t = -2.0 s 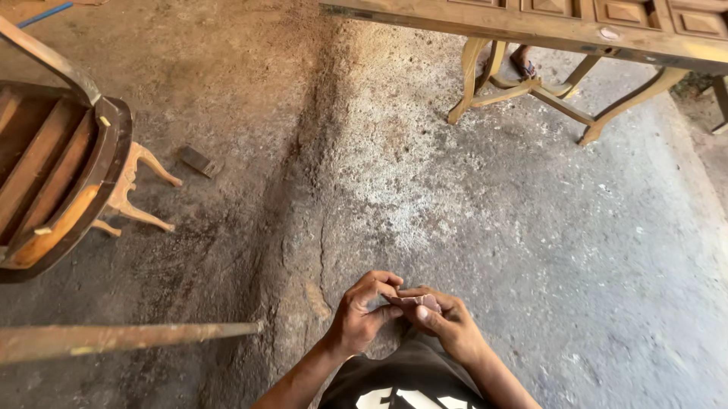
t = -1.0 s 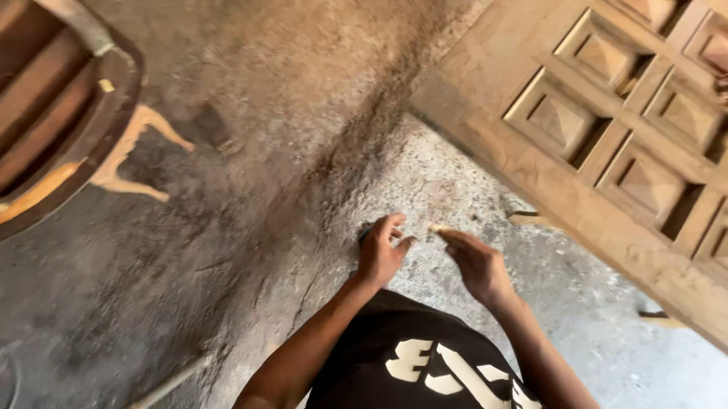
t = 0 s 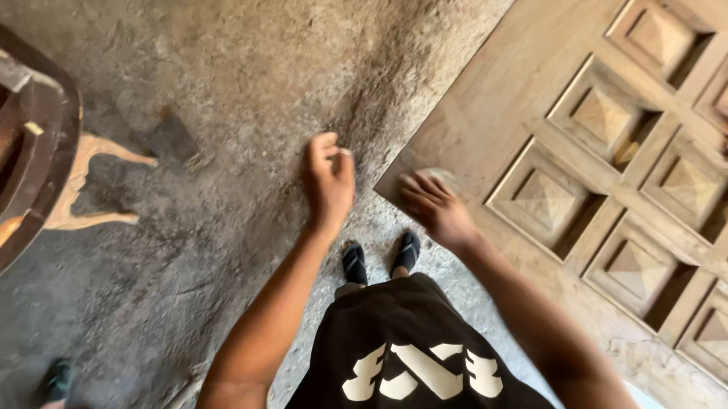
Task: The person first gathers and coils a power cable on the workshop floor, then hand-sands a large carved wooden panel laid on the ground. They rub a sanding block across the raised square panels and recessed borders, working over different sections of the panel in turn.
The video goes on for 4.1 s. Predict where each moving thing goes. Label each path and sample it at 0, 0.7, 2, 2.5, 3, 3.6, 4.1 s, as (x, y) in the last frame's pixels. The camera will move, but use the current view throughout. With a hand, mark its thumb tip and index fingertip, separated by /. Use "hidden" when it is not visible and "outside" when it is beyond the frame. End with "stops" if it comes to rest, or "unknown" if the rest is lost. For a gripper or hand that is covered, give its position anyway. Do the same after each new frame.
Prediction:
folded piece of sandpaper: (432, 178) (491, 211) (504, 112) (468, 161) (439, 156) (596, 173) (585, 172)
left hand: (345, 151)/(333, 136) (404, 141)/(381, 127) (409, 148)/(392, 134) (413, 148)/(396, 136) (411, 147)/(393, 137) (396, 152)/(379, 142) (393, 151)/(377, 138)
right hand: (408, 205)/(395, 188) (460, 220)/(453, 195) (491, 152)/(482, 119) (468, 181)/(453, 153) (443, 167)/(428, 152) (577, 199)/(576, 174) (559, 180)/(562, 163)

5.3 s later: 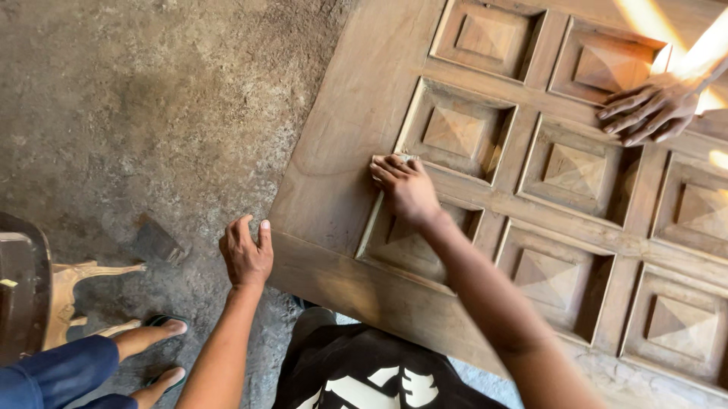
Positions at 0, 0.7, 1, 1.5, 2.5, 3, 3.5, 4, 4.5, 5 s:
folded piece of sandpaper: (392, 160) (420, 105) (433, 80) (404, 136) (341, 257) (277, 406) outside (431, 399) (457, 391) (464, 393)
left hand: (267, 223)/(250, 215) (269, 222)/(251, 215) (271, 223)/(252, 217) (271, 221)/(254, 215) (284, 295)/(271, 283) (306, 403)/(279, 383) outside outside outside/(464, 380) (474, 397)/(476, 389)
right hand: (389, 193)/(376, 171) (429, 114)/(428, 111) (438, 102)/(430, 84) (425, 118)/(423, 114) (346, 269)/(345, 266) outside/(283, 408) outside/(337, 402) (434, 391)/(423, 373) outside/(471, 403) outside/(471, 406)

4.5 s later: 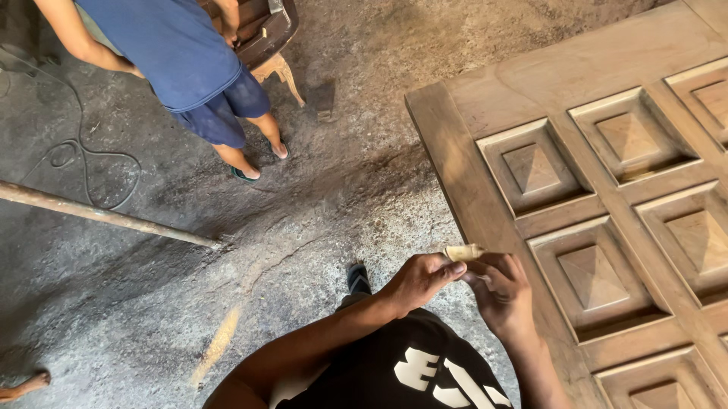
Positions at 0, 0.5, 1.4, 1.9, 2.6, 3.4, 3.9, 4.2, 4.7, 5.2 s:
folded piece of sandpaper: (464, 253) (466, 261) (534, 290) (570, 300) (530, 238) (529, 230) (528, 226) (518, 216) (513, 242) (579, 231)
left hand: (460, 269)/(468, 265) (466, 276)/(466, 284) (488, 285)/(495, 269) (539, 347)/(563, 284) (532, 245)/(527, 238) (552, 233)/(555, 223) (523, 221)/(530, 216) (515, 219)/(525, 212) (501, 244)/(514, 239) (524, 199)/(535, 182)
right hand: (463, 276)/(467, 264) (465, 283)/(472, 253) (515, 305)/(527, 283) (555, 323)/(562, 297) (601, 291)/(612, 281) (619, 279)/(654, 270) (634, 285)/(670, 281) (526, 259)/(559, 242) (490, 255)/(531, 237) (563, 237)/(572, 230)

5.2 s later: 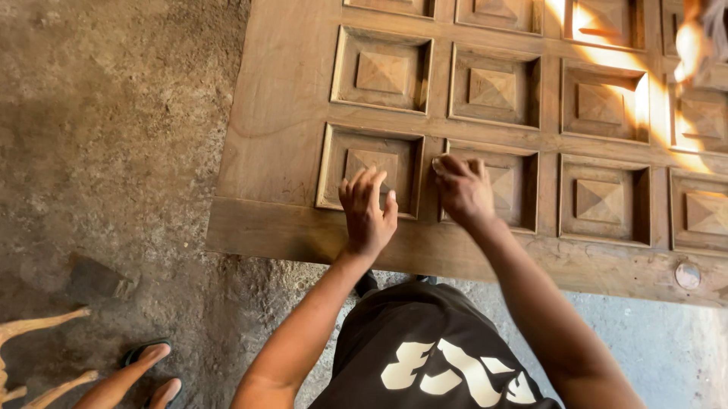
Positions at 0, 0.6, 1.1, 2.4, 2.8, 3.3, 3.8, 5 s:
folded piece of sandpaper: (438, 166) (321, 108) (358, 126) (350, 62) (357, 56) (392, 60) (413, 63) (409, 119)
left hand: (391, 195)/(382, 177) (333, 159)/(308, 139) (331, 167)/(305, 146) stops
right hand: (438, 183)/(433, 169) (344, 131)/(324, 113) (373, 137)/(353, 121) (351, 85)/(343, 89) (364, 87)/(349, 84) (381, 68)/(372, 63) (418, 61)/(423, 69) (426, 113)/(422, 112)

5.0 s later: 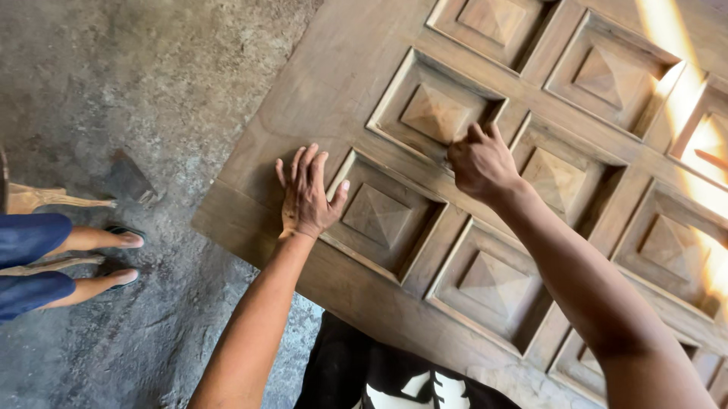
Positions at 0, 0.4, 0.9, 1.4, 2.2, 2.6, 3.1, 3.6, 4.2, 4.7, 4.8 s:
folded piece of sandpaper: (452, 159) (386, 129) (373, 142) (357, 192) (374, 280) (376, 283) (321, 198) (313, 211) (304, 225) (314, 209) (316, 206)
left hand: (346, 182)/(323, 153) (344, 183)/(320, 152) (332, 174)/(316, 151) (330, 175)/(315, 152) (365, 266)/(379, 257) (381, 269)/(377, 245) (322, 200)/(313, 200) (302, 212)/(301, 206) (302, 212)/(301, 212) (312, 218)/(305, 212) (313, 213)/(308, 209)
right hand: (471, 161)/(468, 157) (409, 156)/(400, 139) (391, 168)/(369, 134) (355, 197)/(344, 177) (395, 249)/(398, 255) (422, 243)/(438, 220) (471, 211)/(495, 194) (481, 225)/(498, 208) (480, 226)/(497, 207) (476, 222)/(496, 206) (476, 219)/(496, 203)

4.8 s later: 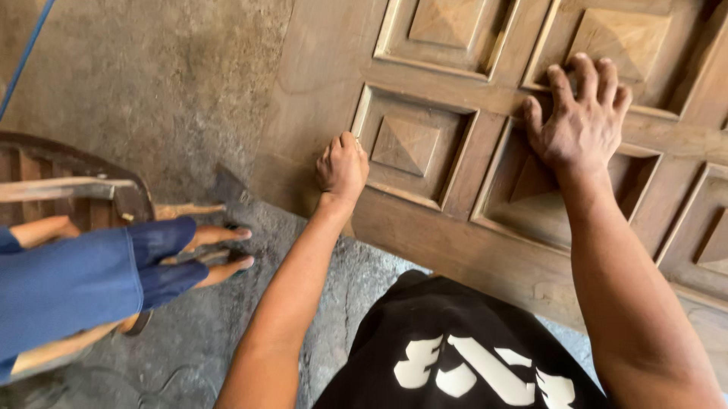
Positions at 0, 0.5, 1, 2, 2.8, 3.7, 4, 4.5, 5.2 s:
folded piece of sandpaper: (357, 141) (360, 120) (364, 96) (380, 187) (369, 150) (374, 129) (368, 121) (369, 114) (390, 113)
left hand: (356, 149)/(350, 146) (359, 137)/(351, 134) (362, 123)/(356, 121) (389, 183)/(378, 181) (325, 126)/(302, 87) (329, 135)/(311, 100) stops
right hand: (533, 103)/(557, 76) (526, 107)/(553, 76) (525, 107)/(552, 77) (394, 194)/(394, 176) (365, 133)/(371, 130) (372, 126)/(375, 125) (364, 131)/(365, 127) (368, 123)/(367, 115) (386, 125)/(388, 135)

